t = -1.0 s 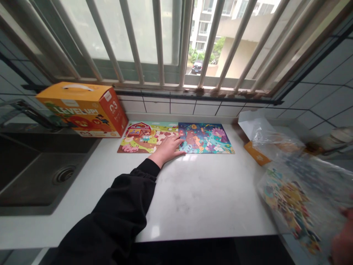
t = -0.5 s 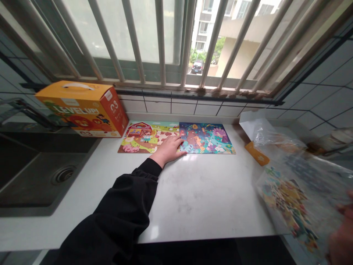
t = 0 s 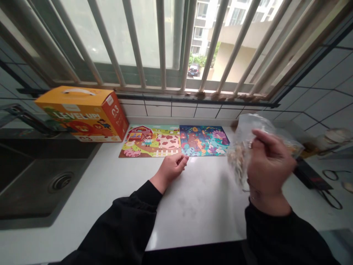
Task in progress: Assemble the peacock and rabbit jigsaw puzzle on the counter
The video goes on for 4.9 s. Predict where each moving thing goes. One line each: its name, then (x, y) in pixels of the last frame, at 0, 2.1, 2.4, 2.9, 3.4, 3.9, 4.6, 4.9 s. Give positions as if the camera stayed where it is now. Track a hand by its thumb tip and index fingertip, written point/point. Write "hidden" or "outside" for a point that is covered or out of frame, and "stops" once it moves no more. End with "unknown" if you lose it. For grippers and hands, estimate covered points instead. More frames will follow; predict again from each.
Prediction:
clear plastic bag: (244, 153) (183, 151) (185, 152) (186, 152) (185, 155) (186, 148) (184, 143) (159, 133)
stack of jigsaw pieces: (238, 158) (176, 152) (177, 154) (179, 153) (178, 153) (185, 146) (184, 148) (188, 149)
left hand: (188, 158)/(186, 164) (168, 138)/(169, 139) (173, 142)/(173, 145) (176, 141)/(172, 142) (174, 138)/(170, 139) (171, 137)/(175, 136) (165, 132)/(168, 133) (140, 128)/(142, 129)
right hand: (256, 141)/(255, 132) (190, 142)/(188, 144) (184, 144)/(184, 143) (177, 150)/(179, 140) (172, 162)/(173, 151) (181, 148)/(184, 136) (180, 152)/(180, 143) (186, 151)/(186, 146)

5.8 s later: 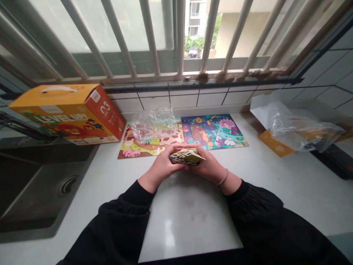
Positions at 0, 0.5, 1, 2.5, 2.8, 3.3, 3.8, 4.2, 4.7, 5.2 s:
stack of jigsaw pieces: (185, 156) (185, 160) (185, 156) (185, 160) (184, 160) (185, 160) (186, 159) (201, 157) (201, 158) (192, 165)
left hand: (189, 167)/(184, 148) (185, 170)/(184, 153) (183, 160)/(183, 149) (185, 168)/(186, 158) (182, 165)/(185, 155) (183, 166)/(185, 156) (178, 163)/(183, 153) (171, 160)/(179, 156) (178, 176)/(184, 163) (182, 164)/(187, 157)
right hand: (183, 169)/(183, 148) (184, 172)/(183, 152) (185, 167)/(187, 145) (186, 167)/(184, 156) (187, 163)/(183, 154) (187, 165)/(184, 155) (191, 163)/(186, 155) (201, 160)/(198, 152) (199, 161)/(197, 155) (193, 167)/(186, 160)

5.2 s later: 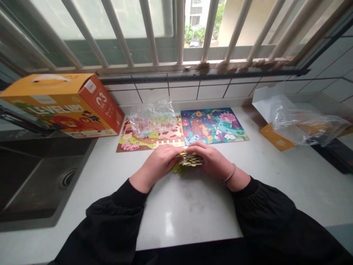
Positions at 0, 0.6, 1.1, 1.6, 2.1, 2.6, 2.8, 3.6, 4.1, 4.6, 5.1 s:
stack of jigsaw pieces: (191, 158) (200, 153) (200, 151) (201, 146) (208, 139) (214, 134) (216, 135) (209, 145) (228, 134) stops
left hand: (180, 158)/(186, 151) (157, 156)/(161, 150) (173, 171)/(178, 158) (193, 178)/(193, 159) (201, 171)/(201, 161) (191, 155)/(189, 148) (187, 151)/(183, 144) (176, 155)/(170, 146) (176, 155)/(173, 146) (181, 163)/(183, 149) (199, 204)/(194, 165)
right hand: (192, 160)/(184, 153) (199, 155)/(197, 150) (196, 155)/(196, 149) (198, 151)/(198, 143) (203, 144)/(206, 135) (206, 138)/(214, 129) (207, 139)/(214, 129) (208, 136)/(208, 139) (222, 131)/(235, 124) (226, 129)/(236, 122) (189, 182)/(187, 159)

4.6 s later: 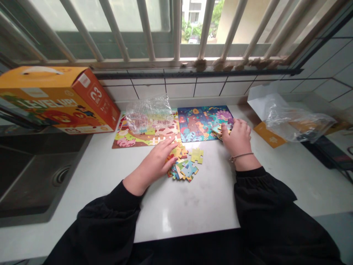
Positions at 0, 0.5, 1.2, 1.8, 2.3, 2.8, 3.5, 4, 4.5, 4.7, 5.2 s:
lime-green-backed jigsaw piece: (196, 156) (201, 153) (231, 148) stops
yellow jigsaw piece with red curve: hidden hidden hidden hidden (132, 197) (131, 175) (122, 166) stops
yellow jigsaw piece with red spikes: hidden hidden hidden hidden hidden (131, 198) (122, 186) stops
yellow and light green jigsaw piece: hidden hidden hidden (162, 166) (162, 166) (162, 166) (162, 162) (151, 154) stops
green and teal jigsaw piece: hidden hidden hidden (162, 186) (163, 190) (159, 187) hidden hidden hidden hidden (147, 179)
green jigsaw piece with cream edge: hidden hidden (209, 176) (240, 176) stops
orange jigsaw piece: hidden (177, 150) (177, 150) (177, 150) (177, 150) (177, 150) (177, 150) (177, 150) (174, 147) (171, 153) (162, 162)
blue and cream jigsaw piece: hidden hidden hidden hidden (199, 179) (202, 180) (209, 177) (222, 171) hidden hidden hidden
grey-blue and orange jigsaw piece: hidden hidden hidden hidden hidden hidden hidden hidden hidden (208, 165) (203, 160)
left hand: (177, 159)/(179, 146) (194, 199)/(190, 161) (164, 185)/(153, 160) (156, 197)/(158, 175) (140, 199)/(138, 180) (141, 175)/(141, 165) (172, 194)/(174, 174) (173, 172)/(172, 154) (180, 165)/(181, 152) (177, 162)/(175, 158) (196, 165)/(200, 153)
right hand: (222, 127)/(231, 120) (185, 178)/(183, 155) (210, 162)/(211, 144) (176, 204)/(169, 183) (175, 205)/(172, 179) (162, 222)/(156, 195) (185, 193)/(187, 171) (184, 178)/(186, 157) (192, 171)/(195, 152) (208, 175)/(210, 157) (199, 180)/(198, 163)

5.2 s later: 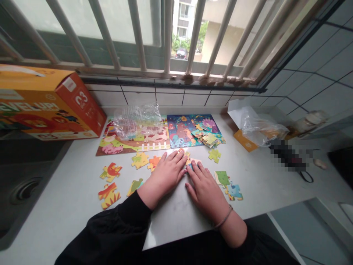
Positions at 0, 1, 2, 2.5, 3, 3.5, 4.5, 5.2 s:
green jigsaw piece with cream edge: (222, 177) hidden hidden hidden (231, 166) hidden hidden hidden
grey-blue and orange jigsaw piece: (191, 166) (196, 157) (195, 159) (201, 157) stops
left hand: (185, 170)/(188, 159) (189, 176)/(193, 169) (182, 169)/(182, 163) (184, 174)/(186, 159) stops
right hand: (188, 184)/(186, 168) (197, 164)/(195, 157) (200, 168)/(196, 158) (210, 176)/(210, 160) (231, 170)/(232, 158) (214, 159)/(215, 155) (209, 144)/(211, 144) (211, 144)/(214, 135)

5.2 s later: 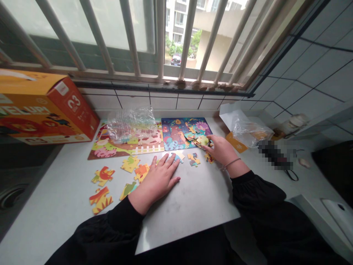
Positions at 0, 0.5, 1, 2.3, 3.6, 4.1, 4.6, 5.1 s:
stack of jigsaw pieces: (199, 139) (199, 140) (199, 140) (198, 140) (191, 182) (186, 181) (179, 187) (179, 187)
yellow jigsaw piece with red spikes: (101, 200) (101, 200) (101, 200) (101, 200) (101, 200) (101, 200) (92, 200) (85, 190)
green and teal jigsaw piece: (129, 191) (129, 191) (129, 191) (129, 191) (129, 191) (129, 191) (126, 194) (120, 183)
amber and brown jigsaw piece: (204, 141) (232, 142) hidden (245, 163) stops
yellow jigsaw piece with small red marks: hidden hidden hidden hidden (175, 184) (159, 193) (141, 203) (141, 203)
left hand: (178, 176)/(180, 161) (178, 177)/(180, 162) (177, 176)/(180, 161) (175, 175)/(177, 161) (177, 194)/(175, 194) (167, 202)/(168, 194) (124, 212)/(123, 191) (137, 204)/(138, 185)
right hand: (204, 146)/(207, 138) (238, 144)/(234, 146) unknown

